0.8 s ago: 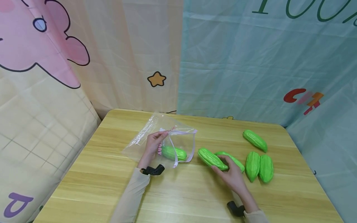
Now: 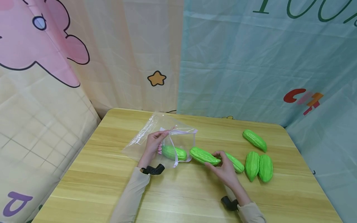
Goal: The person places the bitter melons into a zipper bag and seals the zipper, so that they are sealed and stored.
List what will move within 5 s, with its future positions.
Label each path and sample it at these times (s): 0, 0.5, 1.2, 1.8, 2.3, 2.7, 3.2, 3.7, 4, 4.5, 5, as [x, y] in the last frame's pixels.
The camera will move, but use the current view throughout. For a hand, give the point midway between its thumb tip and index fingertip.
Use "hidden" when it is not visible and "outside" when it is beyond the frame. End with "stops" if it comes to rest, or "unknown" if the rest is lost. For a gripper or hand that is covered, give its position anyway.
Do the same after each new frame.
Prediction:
green bitter melon: [205, 157] [201, 155] [196, 152] [192, 153] [189, 152] [186, 151] [184, 148] [182, 147] stops
right hand: [208, 161] [204, 158] [202, 156] [200, 156] [197, 157] [194, 158] [191, 156] [190, 155] stops

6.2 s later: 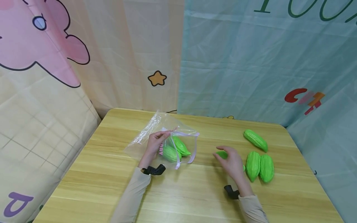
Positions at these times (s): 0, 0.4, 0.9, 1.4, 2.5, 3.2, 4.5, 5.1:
green bitter melon: [228, 159] [228, 159] [228, 159] [228, 160] [225, 160] [225, 160] [219, 162] [213, 162]
right hand: [215, 152] [222, 155] [225, 157] [225, 159] [223, 160] [223, 159] [221, 163] [214, 165]

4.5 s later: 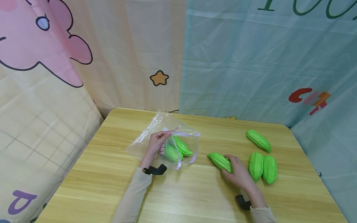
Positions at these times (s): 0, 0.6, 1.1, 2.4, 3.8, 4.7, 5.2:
green bitter melon: [221, 163] [215, 163] [211, 162] [200, 159] [194, 157] [191, 156] [189, 156]
right hand: [223, 164] [216, 165] [213, 165] [206, 163] [201, 162] [198, 163] [196, 163]

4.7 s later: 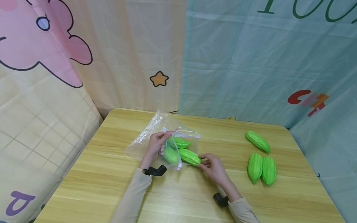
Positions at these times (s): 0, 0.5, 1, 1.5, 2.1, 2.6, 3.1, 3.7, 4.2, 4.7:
green bitter melon: [190, 157] [188, 157] [187, 156] [186, 155] [186, 154] stops
right hand: [198, 163] [195, 163] [195, 164] [194, 162] [193, 160] [191, 159] [191, 160] [205, 158] [235, 157] [252, 162]

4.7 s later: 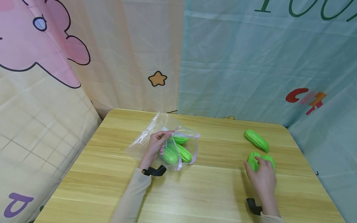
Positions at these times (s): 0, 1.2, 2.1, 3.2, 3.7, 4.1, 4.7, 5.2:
green bitter melon: [254, 164] [252, 164] [243, 162] [233, 161] [231, 161] [229, 162] [224, 163] [218, 162]
right hand: [251, 161] [254, 166] [245, 163] [235, 163] [234, 166] [232, 167] [227, 166] [221, 166]

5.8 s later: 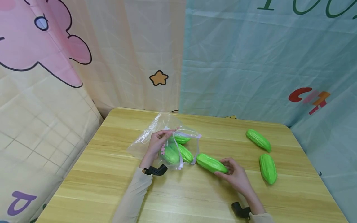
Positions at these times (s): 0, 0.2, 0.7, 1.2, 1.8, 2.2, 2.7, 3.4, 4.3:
green bitter melon: [212, 164] [210, 165] [207, 165] [204, 163] [200, 163] [198, 161] [195, 159] [192, 158] [189, 155]
right hand: [217, 169] [215, 169] [212, 169] [211, 168] [207, 168] [204, 168] [201, 166] [201, 165] [197, 164]

